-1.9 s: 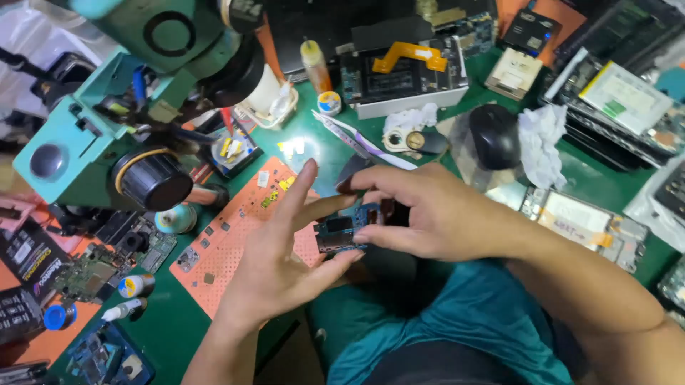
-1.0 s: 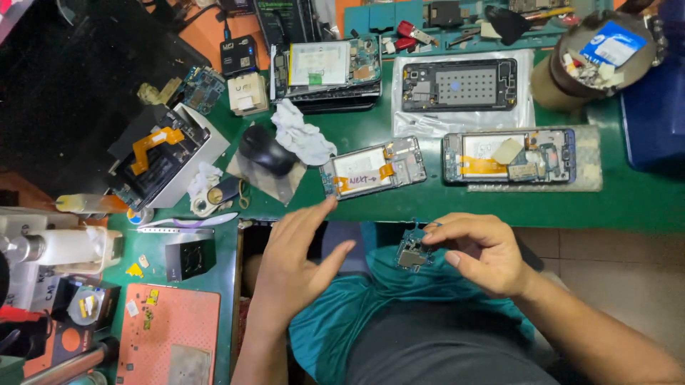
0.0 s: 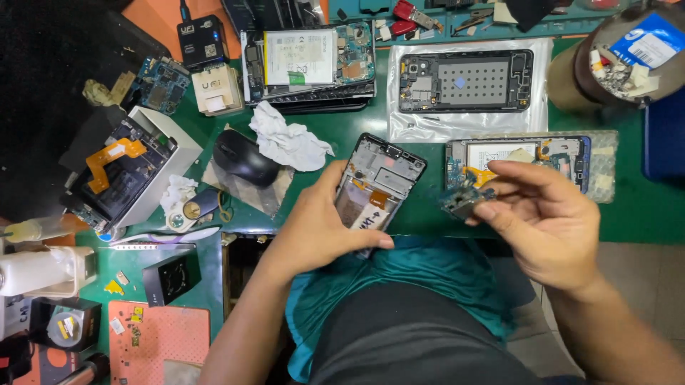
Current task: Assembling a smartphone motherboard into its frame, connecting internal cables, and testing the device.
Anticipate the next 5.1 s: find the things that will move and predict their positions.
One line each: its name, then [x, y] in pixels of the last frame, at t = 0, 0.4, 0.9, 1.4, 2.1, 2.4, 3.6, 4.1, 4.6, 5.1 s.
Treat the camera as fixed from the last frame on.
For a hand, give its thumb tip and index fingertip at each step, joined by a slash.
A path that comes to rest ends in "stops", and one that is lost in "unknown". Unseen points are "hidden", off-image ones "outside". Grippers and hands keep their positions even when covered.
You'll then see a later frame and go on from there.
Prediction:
small blue phone motherboard: [466, 200] [371, 191] [360, 184] [376, 188] [370, 207] [376, 217] [382, 219] [376, 200] [383, 210] [367, 202]
smartphone frame with screen and battery labeled NEXT: [375, 192] [373, 223] [366, 218] [380, 223] [381, 220] [386, 221] [392, 218] [386, 211] [394, 208] [397, 215]
left hand: [393, 245]/[365, 172] [374, 268]/[370, 198] [351, 242]/[361, 191] [346, 222]/[370, 202] [338, 225]/[359, 214] [341, 235]/[366, 210] [349, 233]/[371, 206] [345, 222]/[364, 208] [349, 231]/[371, 206] [354, 238]/[373, 209]
right hand: [483, 213]/[495, 169] [404, 190]/[408, 180] [393, 184]/[394, 174] [394, 196]/[389, 163] [385, 224]/[389, 209] [386, 231]/[387, 210] [385, 229]/[393, 210] [381, 233]/[386, 195] [378, 231]/[392, 208] [377, 233]/[390, 214]

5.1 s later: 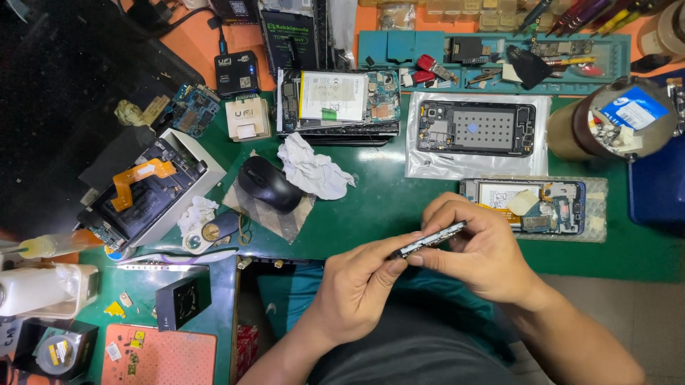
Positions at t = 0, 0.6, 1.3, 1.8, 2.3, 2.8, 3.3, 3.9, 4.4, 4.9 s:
small blue phone motherboard: [405, 229] [385, 220] [424, 224] [437, 226] [366, 199] [363, 209] [366, 208] [363, 210] [356, 220] [361, 224]
smartphone frame with screen and battery labeled NEXT: [426, 242] [404, 240] [456, 252] [480, 248] [405, 215] [398, 225] [407, 220] [410, 224] [404, 232] [409, 236]
black braided USB cable with blue-lit meter: hidden hidden hidden hidden hidden outside outside [617, 278] [609, 283] [611, 285]
left hand: [401, 263]/[416, 236] [364, 237]/[371, 257] [464, 275]/[450, 237] [474, 272]/[489, 259] [425, 244]/[413, 203] [419, 252]/[400, 211] [425, 247]/[412, 212] [429, 252]/[415, 213] [427, 261]/[411, 224] [432, 264]/[420, 230]
right hand: [414, 258]/[427, 241] [415, 259]/[415, 215] [534, 301]/[514, 249] [494, 309]/[538, 232] outside outside [639, 263]/[624, 261] [520, 255]/[523, 245] [512, 259]/[515, 251] [514, 264]/[518, 256]

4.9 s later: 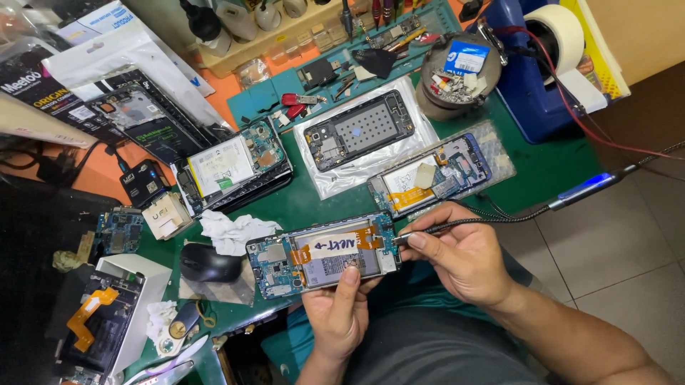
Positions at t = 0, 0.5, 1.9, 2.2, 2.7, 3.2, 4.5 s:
small blue phone motherboard: [273, 266] [273, 265] [315, 242] [304, 248] [301, 260] hidden hidden
smartphone frame with screen and battery labeled NEXT: [323, 256] [322, 253] [368, 239] [361, 248] [362, 258] [369, 257] [367, 222]
black braided USB cable with blue-lit meter: [498, 220] [494, 224] [529, 231] [529, 235] [532, 239] [533, 240] [527, 176]
left hand: [353, 271]/[333, 244] [352, 267]/[330, 239] [321, 279]/[253, 241] [298, 297]/[307, 292] [293, 306]/[303, 301] [303, 286]/[296, 278] [310, 235]/[311, 226]
right hand: [415, 239]/[418, 230] [407, 242]/[411, 231] [429, 254]/[428, 240] [434, 256]/[431, 239] [429, 266]/[425, 242] [414, 254]/[407, 237] [411, 209]/[420, 209]

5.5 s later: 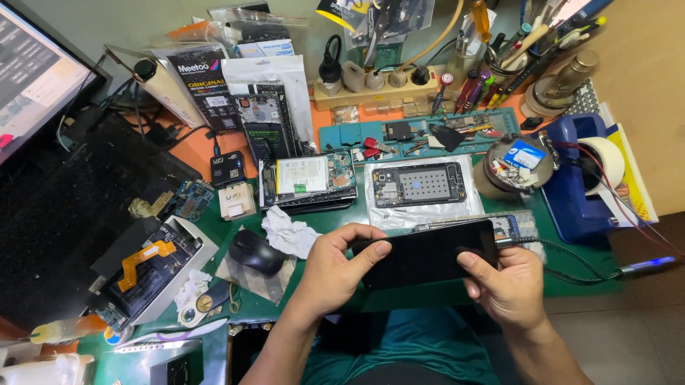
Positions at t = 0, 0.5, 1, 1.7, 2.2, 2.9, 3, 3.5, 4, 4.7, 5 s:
smartphone frame with screen and battery labeled NEXT: [427, 255] [425, 253] [425, 252] [422, 249] [419, 248] [420, 248] [421, 249] [427, 244] [425, 244] [437, 264] [442, 271]
black braided USB cable with blue-lit meter: [570, 255] [569, 251] [568, 247] [568, 246] [562, 242] [562, 240] [558, 238] [562, 234] [569, 243] [573, 265] [574, 270]
left hand: [386, 245]/[384, 240] [386, 245]/[383, 239] [386, 243]/[383, 237] [383, 240]/[381, 235] [381, 235]/[379, 229] [383, 235]/[380, 229] [383, 234]/[381, 228] [366, 242]/[375, 221] [378, 258]/[369, 209] [381, 272]/[387, 267] [384, 288]/[396, 289]
right hand: [462, 257]/[465, 257] [461, 255]/[473, 264] [460, 251]/[467, 254] [458, 248]/[484, 267] [460, 245]/[461, 242] [461, 245]/[462, 239] [462, 244]/[462, 238] [470, 239]/[471, 241] [470, 243]/[468, 240] [468, 268]/[463, 254] [485, 296]/[484, 259]

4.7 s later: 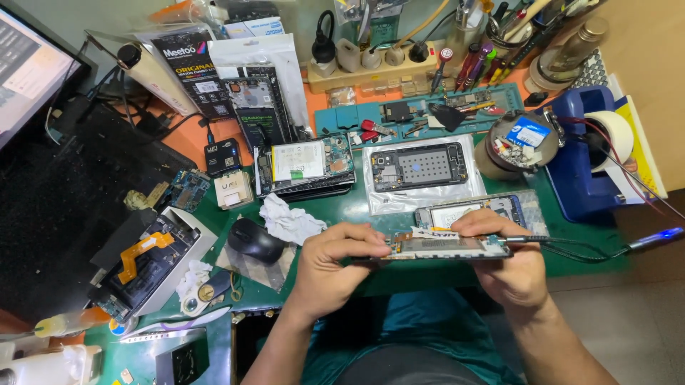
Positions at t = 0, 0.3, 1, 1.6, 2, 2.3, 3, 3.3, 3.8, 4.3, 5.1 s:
small blue phone motherboard: hidden [384, 248] [385, 278] hidden hidden hidden hidden hidden hidden hidden hidden
smartphone frame with screen and battery labeled NEXT: [437, 247] [442, 254] [443, 267] [422, 225] [414, 228] [397, 243] [399, 240] [397, 240] [397, 243] [396, 243] [396, 250]
black braided USB cable with blue-lit meter: [578, 245] [579, 250] [579, 259] [569, 233] [566, 236] [543, 255] [537, 239] [534, 235] [536, 237] [533, 235] [530, 235]
left hand: [380, 257]/[385, 252] [382, 273]/[395, 274] [392, 265]/[399, 263] [385, 231]/[384, 229] [382, 235]/[378, 235] [371, 248]/[373, 240] [370, 248]/[370, 245] [374, 253]/[371, 248] [373, 257]/[368, 256] [370, 257]/[365, 258] [376, 262]/[371, 256]
right hand: [469, 251]/[464, 236] [486, 279]/[485, 241] [491, 297]/[494, 260] [463, 238]/[460, 230] [453, 240]/[449, 235] [434, 256]/[430, 255] [437, 250]/[436, 247] [437, 248]/[435, 241] [433, 250]/[432, 243] [432, 249]/[432, 244] [433, 250]/[434, 248]

